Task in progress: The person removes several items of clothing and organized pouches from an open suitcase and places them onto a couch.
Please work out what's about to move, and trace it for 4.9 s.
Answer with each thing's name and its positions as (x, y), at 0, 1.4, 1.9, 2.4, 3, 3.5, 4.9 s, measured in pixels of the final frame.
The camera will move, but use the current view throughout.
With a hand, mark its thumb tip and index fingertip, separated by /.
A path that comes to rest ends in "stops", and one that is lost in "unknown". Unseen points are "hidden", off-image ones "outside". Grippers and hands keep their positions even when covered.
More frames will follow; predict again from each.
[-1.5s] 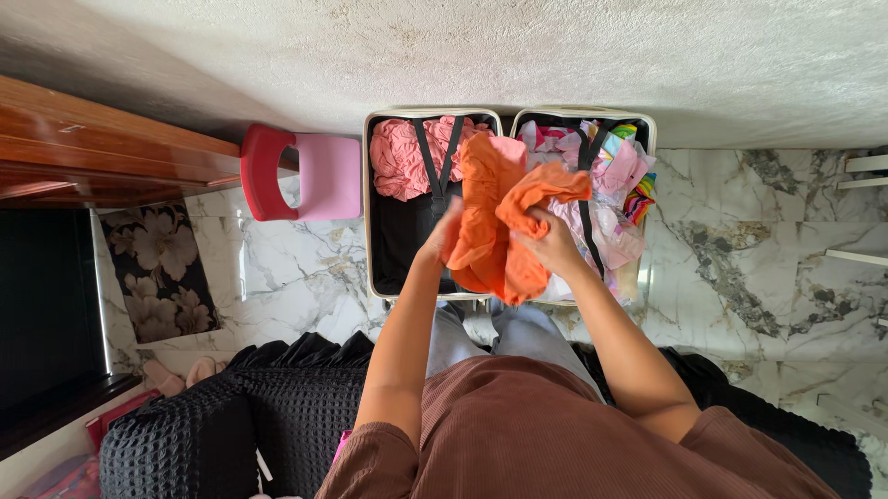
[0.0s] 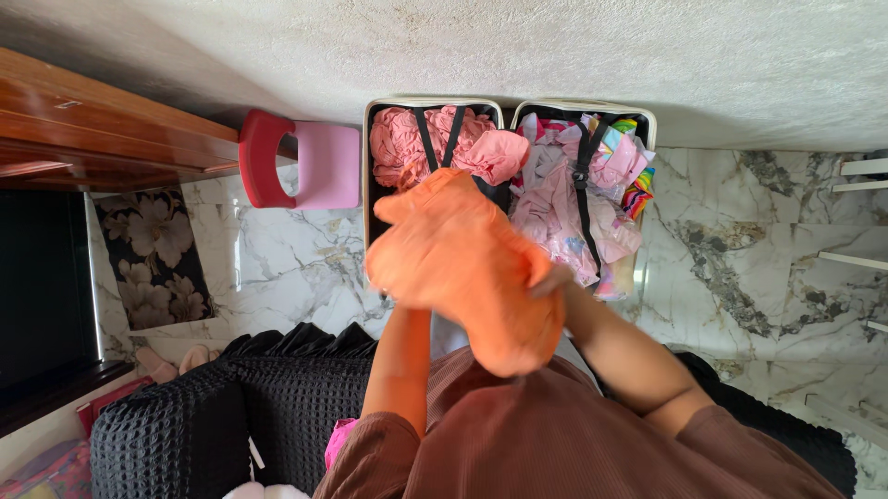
orange garment: (465, 270) (473, 287) (508, 252) (524, 228) (503, 200) (447, 239) outside
left hand: (419, 211)/(450, 205) (434, 215)/(466, 214) (443, 207)/(486, 205) (436, 233)/(476, 222) (488, 245)/(479, 228) (453, 296)/(442, 278) outside
right hand: (533, 237)/(512, 203) (493, 285)/(467, 257) (552, 221)/(548, 191) (557, 226)/(546, 202) (575, 216)/(555, 203) (482, 280)/(471, 254) outside

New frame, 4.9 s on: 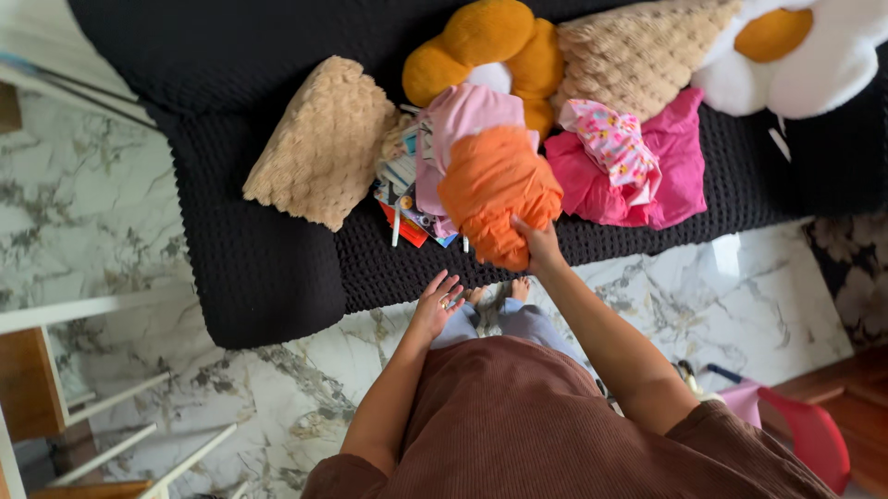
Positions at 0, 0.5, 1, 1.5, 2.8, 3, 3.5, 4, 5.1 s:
orange garment: (497, 191) (412, 153) (400, 163) (400, 163) hidden hidden hidden hidden hidden
left hand: (448, 282)/(446, 271) (452, 289)/(451, 281) (467, 277)/(463, 269) (530, 263)/(528, 254) (697, 456)/(692, 449) (713, 465)/(706, 460) (723, 462)/(716, 456) outside outside
right hand: (513, 216)/(522, 199) (450, 187)/(451, 197) (513, 224)/(510, 218) (649, 346)/(656, 342) outside outside outside outside outside

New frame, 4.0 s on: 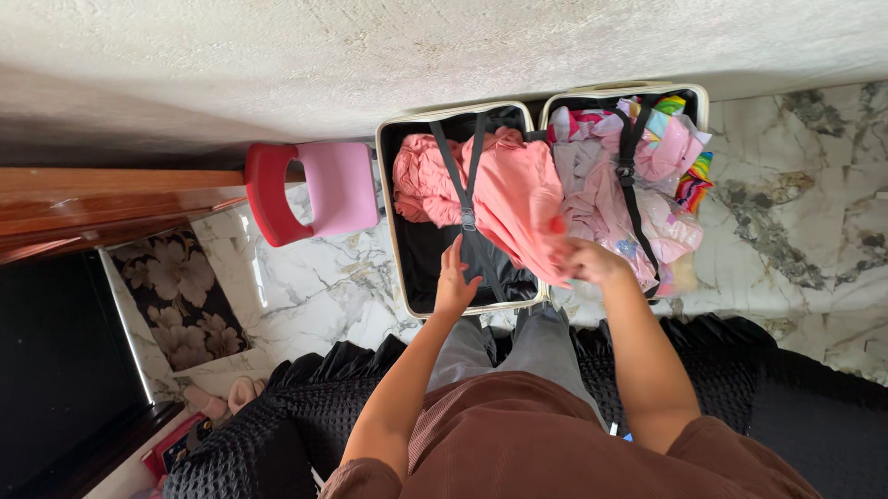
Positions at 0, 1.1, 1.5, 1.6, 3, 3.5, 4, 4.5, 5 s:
salmon pink ruched garment: (488, 191) (587, 183) (607, 220) (600, 248) (626, 186) (526, 289) (496, 297) (503, 338) (526, 299)
left hand: (479, 282)/(458, 236) (656, 254)/(677, 232) (567, 256)/(549, 230) (554, 250)/(559, 233) (415, 242)/(336, 151) (442, 284)/(466, 298) (505, 291)/(533, 273) (501, 348)/(534, 354) (419, 277)/(427, 270)
right hand: (558, 263)/(544, 248) (694, 292)/(734, 221) (645, 279)/(657, 267) (592, 340)/(586, 315) outside (617, 383)/(630, 384) (516, 424)/(519, 405) (501, 383)/(505, 326) (538, 319)/(546, 302)

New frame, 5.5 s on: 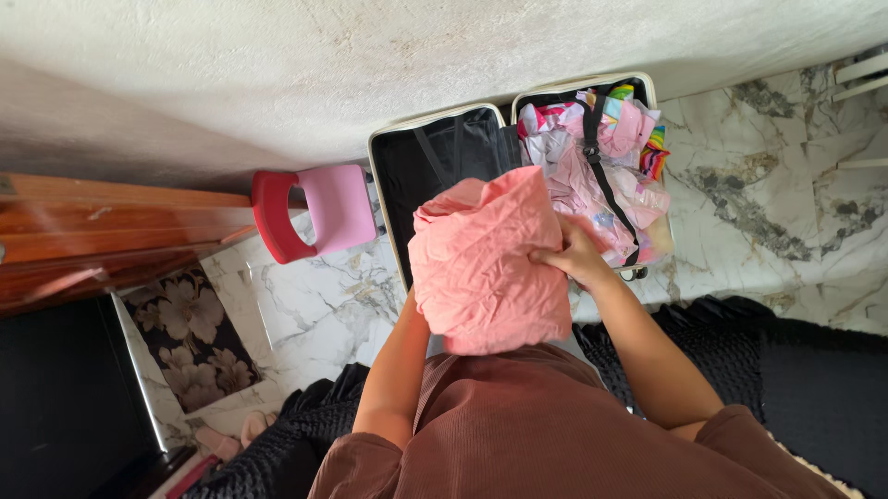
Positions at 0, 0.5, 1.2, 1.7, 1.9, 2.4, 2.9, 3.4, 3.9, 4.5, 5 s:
salmon pink ruched garment: (490, 263) (530, 256) (654, 321) (683, 408) (714, 430) (730, 421) stops
light pink printed garment: (608, 183) (608, 183) (608, 183) (608, 183) (608, 183) (608, 183) (608, 183) (608, 183) (548, 197) (511, 270) (460, 159)
left hand: (446, 224)/(472, 220) (485, 217)/(510, 216) (708, 335)/(704, 309) (669, 350)/(659, 339) (654, 336)/(643, 330) (644, 320)/(633, 316) (573, 294)/(570, 288) (489, 269)/(493, 268) (472, 202)/(480, 220) (506, 236)/(505, 248) (462, 205)/(466, 198)
right hand: (530, 260)/(529, 223) (607, 277)/(599, 252) (749, 404)/(739, 385) (747, 462)/(747, 462) (759, 482)/(760, 478) (755, 469)/(749, 456) (682, 291)/(690, 285) (606, 226)/(600, 243) (548, 251)/(541, 242) (546, 325)/(544, 318) (589, 241)/(589, 226)

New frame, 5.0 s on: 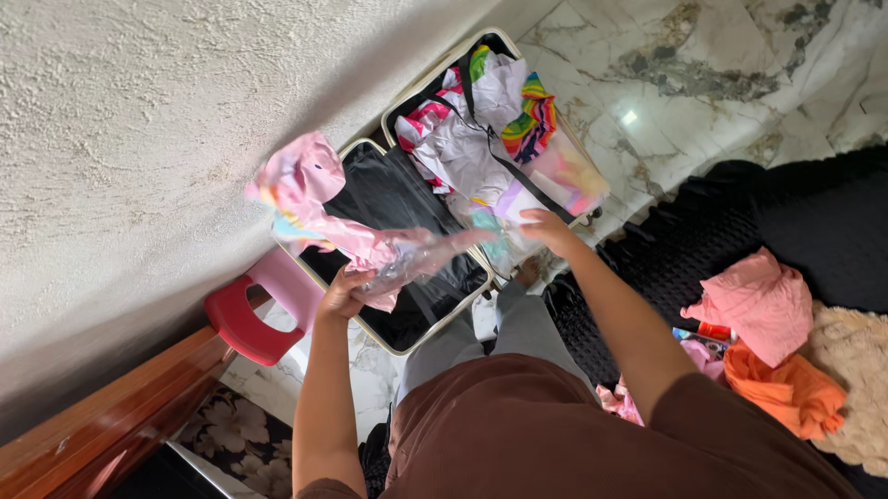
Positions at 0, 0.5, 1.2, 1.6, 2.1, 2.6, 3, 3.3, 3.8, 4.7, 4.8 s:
light pink printed garment: (347, 229) (398, 263) (370, 267) (315, 226) (348, 217) (386, 207) (381, 190) (525, 313) (605, 356) hidden hidden
white garment with rainbow ruffles: (486, 125) (486, 125) (463, 152) (398, 272) (394, 262) (397, 298) (397, 276) (445, 249) (578, 258) (848, 463) (864, 470)
left hand: (370, 271)/(375, 256) (356, 281)/(364, 271) (331, 283)/(349, 269) (320, 279)/(359, 265) (346, 291)/(360, 271) (341, 295)/(358, 274) (342, 281)/(355, 270) (413, 282)/(400, 244) (552, 257)/(545, 223) (654, 270)/(647, 259) (646, 265)/(640, 256)
right hand: (519, 227)/(514, 211) (490, 183)/(496, 185) (468, 209)/(469, 210) (466, 283)/(457, 276) (461, 264)/(455, 216) (438, 290)/(426, 266) (435, 275)/(424, 251) (491, 264)/(490, 240) (617, 316)/(619, 298) (843, 482)/(853, 483) (859, 491)/(871, 495)

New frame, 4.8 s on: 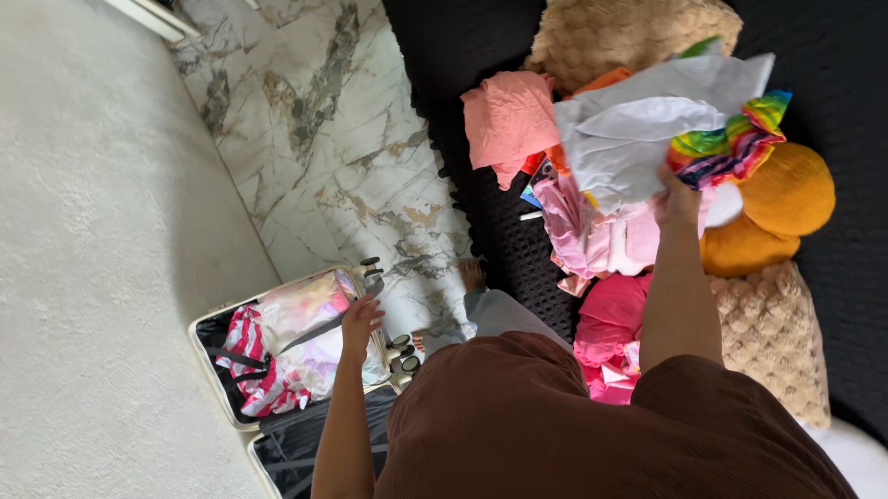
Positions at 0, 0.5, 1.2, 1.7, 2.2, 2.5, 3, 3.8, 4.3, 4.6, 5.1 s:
white garment with rainbow ruffles: (659, 128) (598, 135) (598, 135) (598, 135) hidden hidden hidden hidden hidden hidden hidden
translucent zip pouch with teal and purple items: (319, 360) (319, 360) (319, 360) (319, 360) (319, 360) (315, 373) (329, 411) (286, 407) (297, 402) (296, 397) (291, 423)
left hand: (372, 303)/(372, 294) (360, 331)/(361, 323) (391, 469)/(391, 460) outside/(390, 491) (362, 491)/(361, 480) (347, 455)/(344, 448) (330, 425)/(339, 419) outside/(258, 494) (292, 463)/(305, 442) (290, 456)/(314, 435) (283, 479)/(295, 466)
right hand: (660, 163)/(674, 145) (591, 207)/(599, 201) (370, 284)/(361, 266) (363, 388)/(362, 371) (352, 403)/(357, 389) (332, 412)/(337, 404) (358, 453)/(353, 453) (269, 407)/(265, 397) (251, 396)/(246, 389) (259, 398)/(250, 387) (294, 410)/(288, 401)

